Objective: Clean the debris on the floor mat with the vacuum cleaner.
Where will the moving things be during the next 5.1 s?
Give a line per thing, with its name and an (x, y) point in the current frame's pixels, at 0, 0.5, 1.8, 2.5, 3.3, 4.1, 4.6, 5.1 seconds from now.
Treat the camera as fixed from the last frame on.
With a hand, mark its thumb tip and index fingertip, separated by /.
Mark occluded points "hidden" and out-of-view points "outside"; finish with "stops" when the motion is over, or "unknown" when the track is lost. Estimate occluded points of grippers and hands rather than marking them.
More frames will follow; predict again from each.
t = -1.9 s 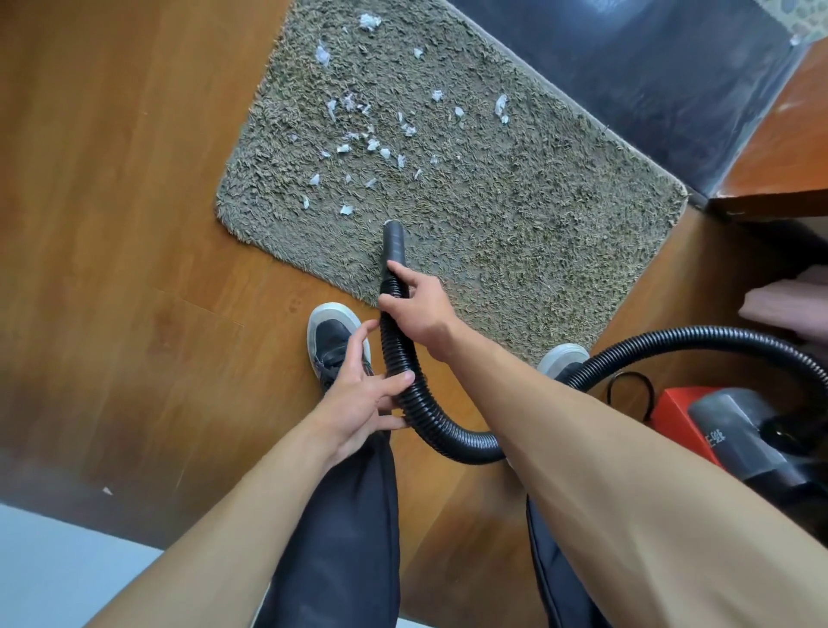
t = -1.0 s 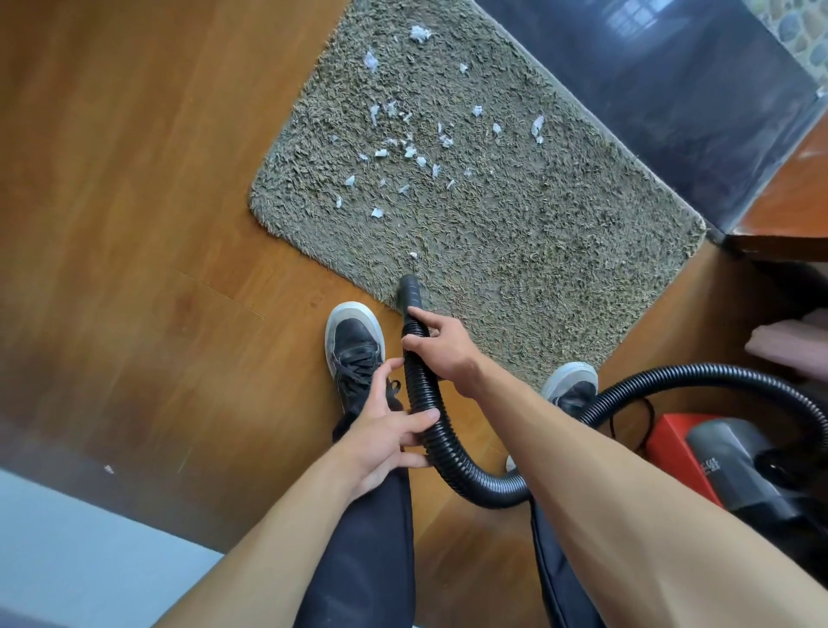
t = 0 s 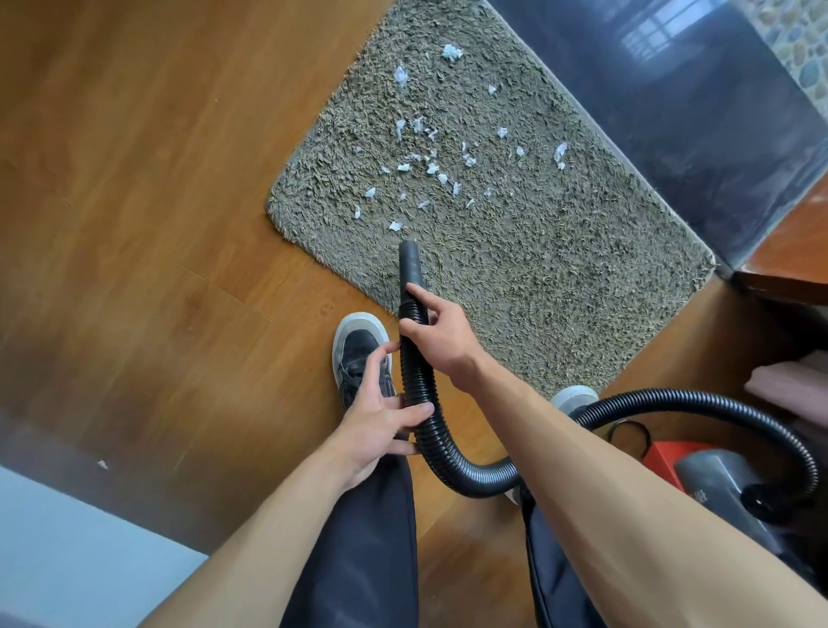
black ribbed vacuum hose: (444, 458) (435, 430) (420, 405) (445, 415) (401, 368) (442, 380) (484, 386) (516, 399)
left hand: (431, 408)/(408, 344) (415, 375)/(392, 317) (401, 348)/(367, 296) (441, 345)/(420, 287) (379, 301)/(350, 243) (429, 305)/(404, 245) (476, 310)/(456, 253) (521, 335)/(496, 276)
right hand: (398, 324)/(404, 285) (376, 298)/(380, 260) (354, 274)/(358, 235) (411, 267)/(426, 237) (336, 227)/(344, 190) (394, 231)/(402, 196) (443, 236)/(451, 202) (483, 262)/(491, 231)

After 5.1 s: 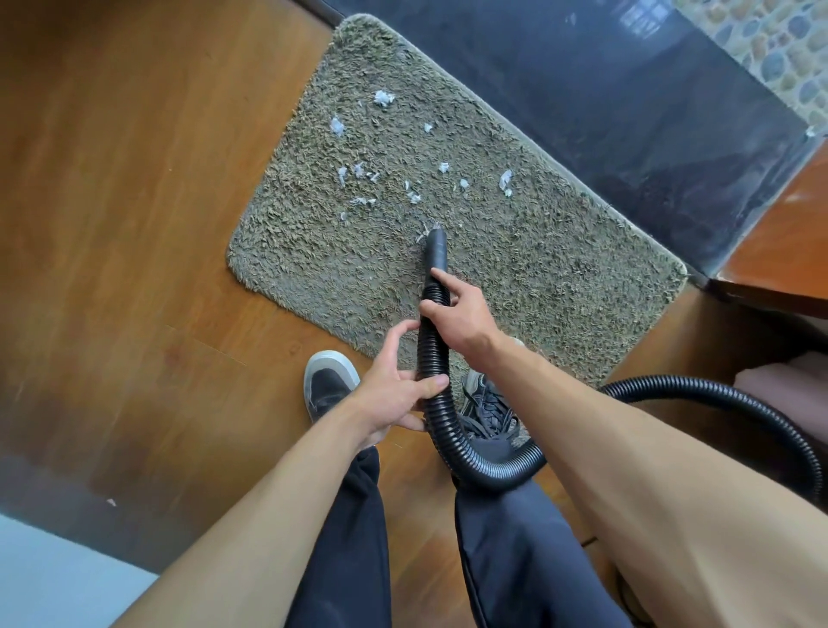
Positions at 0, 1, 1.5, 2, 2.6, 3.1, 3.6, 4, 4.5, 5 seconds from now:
black ribbed vacuum hose: (452, 443) (460, 437) (442, 439) (490, 435) (475, 405) (502, 411) (530, 405) (523, 398) (492, 380) (443, 370)
left hand: (447, 382)/(426, 323) (452, 377)/(430, 317) (430, 380)/(401, 322) (485, 365)/(468, 306) (461, 334)/(436, 276) (502, 329)/(486, 269) (538, 328)/(524, 264) (528, 323)/(511, 259) (507, 311)/(497, 252) (447, 298)/(436, 239)
right hand: (419, 306)/(431, 271) (420, 301)/(432, 265) (394, 306)/(399, 267) (460, 291)/(472, 256) (427, 258)/(439, 222) (479, 253)/(492, 221) (515, 250)/(527, 220) (500, 240)/(510, 211) (493, 237)/(512, 213) (429, 219)/(449, 193)

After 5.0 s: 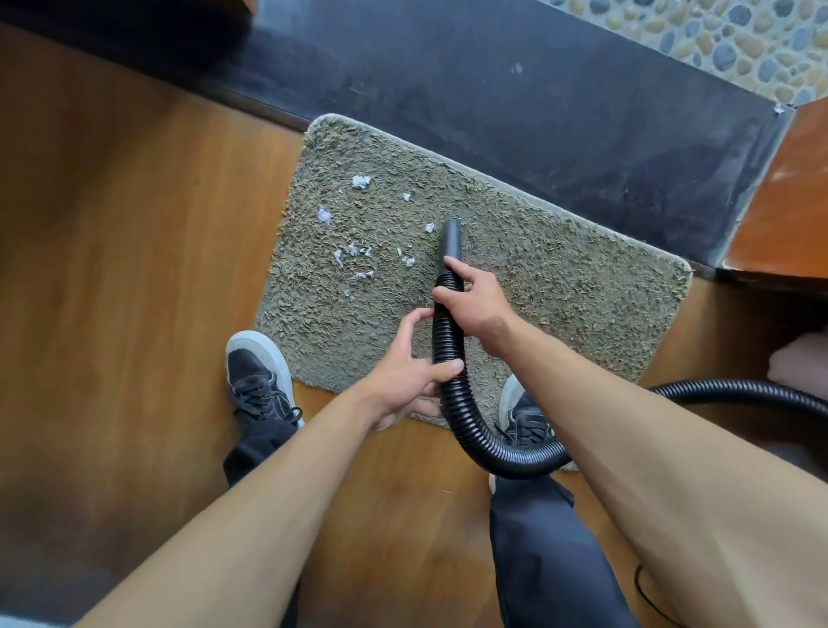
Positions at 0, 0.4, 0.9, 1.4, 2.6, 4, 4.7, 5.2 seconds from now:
black ribbed vacuum hose: (472, 436) (473, 460) (417, 433) (429, 428) (358, 400) (348, 405) (338, 431) (367, 426)
left hand: (461, 371)/(438, 312) (467, 397)/(448, 337) (402, 365)/(386, 306) (415, 352)/(403, 294) (334, 320)/(319, 269) (324, 339)/(301, 287) (311, 365)/(287, 313) (347, 352)/(330, 294)
right hand: (428, 295)/(441, 260) (446, 322)/(461, 289) (378, 287)/(394, 252) (395, 275)/(417, 245) (310, 248)/(327, 215) (293, 268)/(308, 229) (278, 296)/(293, 259) (326, 274)/(344, 240)

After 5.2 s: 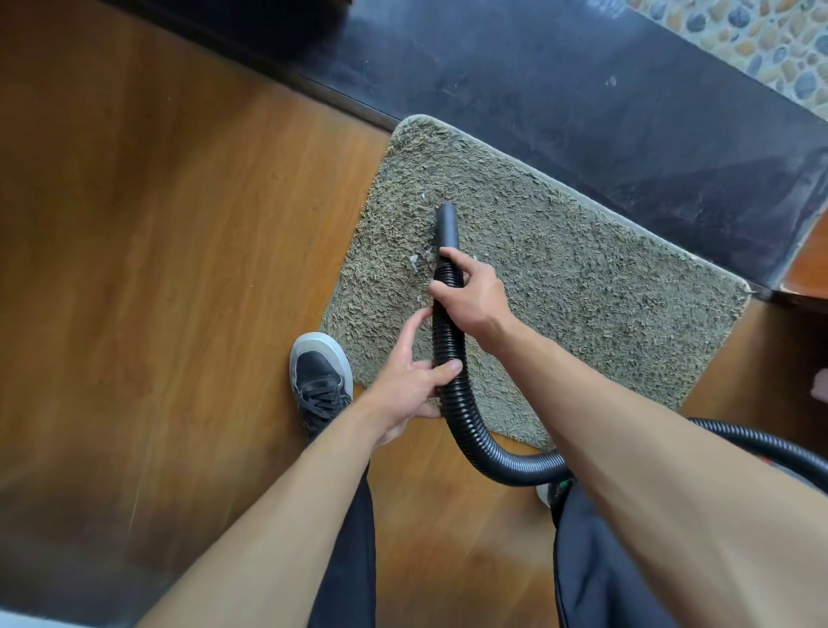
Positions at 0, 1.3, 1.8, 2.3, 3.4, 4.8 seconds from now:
black ribbed vacuum hose: (475, 443) (460, 472) (476, 495) (450, 504) (441, 518) (472, 489)
left hand: (460, 369)/(434, 307) (442, 407)/(415, 349) (470, 430)/(447, 366) (440, 441)/(414, 381) (427, 454)/(403, 395) (464, 413)/(445, 354)
right hand: (427, 285)/(439, 249) (404, 329)/(407, 290) (448, 348)/(450, 310) (408, 361)/(407, 320) (397, 371)/(396, 331) (441, 331)/(443, 292)

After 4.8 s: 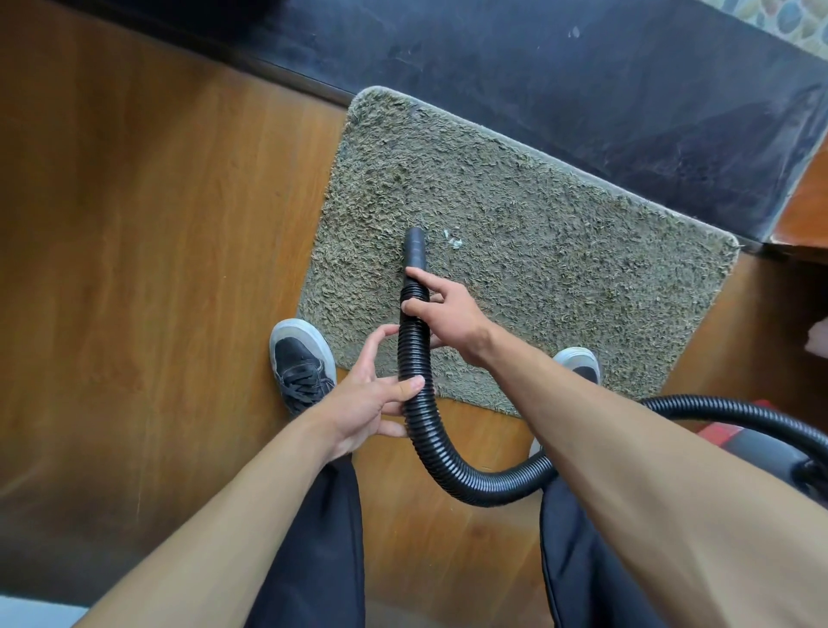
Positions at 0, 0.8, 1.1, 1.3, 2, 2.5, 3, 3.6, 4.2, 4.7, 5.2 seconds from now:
black ribbed vacuum hose: (440, 461) (439, 463) (422, 461) (432, 465) (464, 471) (401, 431) (451, 464) (428, 444) (449, 468) (371, 502) (350, 482)
left hand: (426, 386)/(408, 329) (433, 390)/(421, 331) (412, 396)/(400, 340) (423, 396)/(412, 338) (464, 386)/(458, 329) (374, 363)/(355, 309) (436, 379)/(426, 325) (412, 366)/(399, 313) (433, 382)/(419, 327) (351, 432)/(336, 373) (341, 402)/(331, 323)
right hand: (405, 307)/(407, 267) (421, 314)/(433, 274) (396, 317)/(405, 277) (411, 318)/(419, 279) (462, 311)/(476, 281) (346, 283)/(354, 242) (427, 304)/(438, 266) (391, 288)/(412, 254) (415, 306)/(430, 270) (332, 346)/(339, 305) (337, 293)/(351, 240)

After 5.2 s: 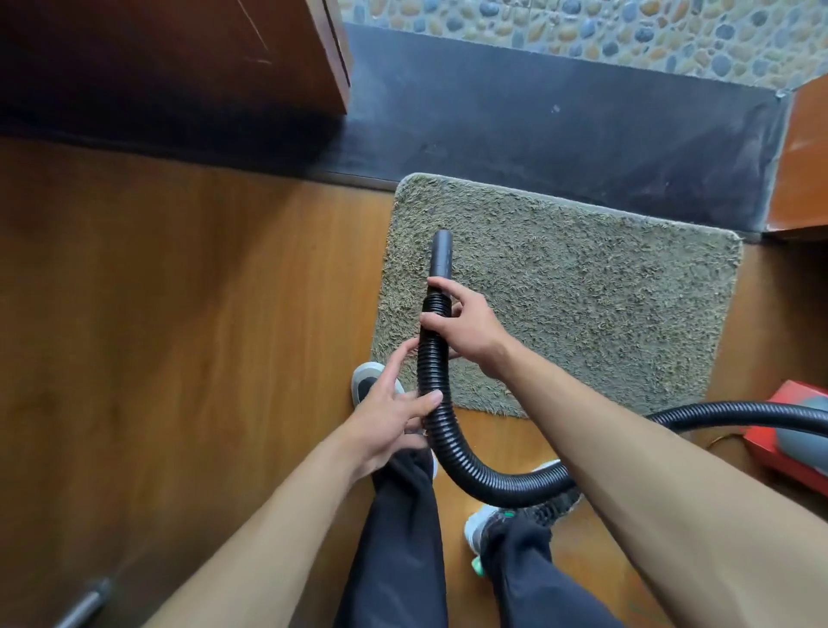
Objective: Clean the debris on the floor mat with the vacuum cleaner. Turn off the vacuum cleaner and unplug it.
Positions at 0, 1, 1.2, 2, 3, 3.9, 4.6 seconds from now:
black ribbed vacuum hose: (458, 462) (811, 624) outside outside outside outside outside
left hand: (442, 396)/(422, 340) outside outside outside outside outside outside
right hand: (423, 318)/(425, 280) outside outside outside outside outside outside

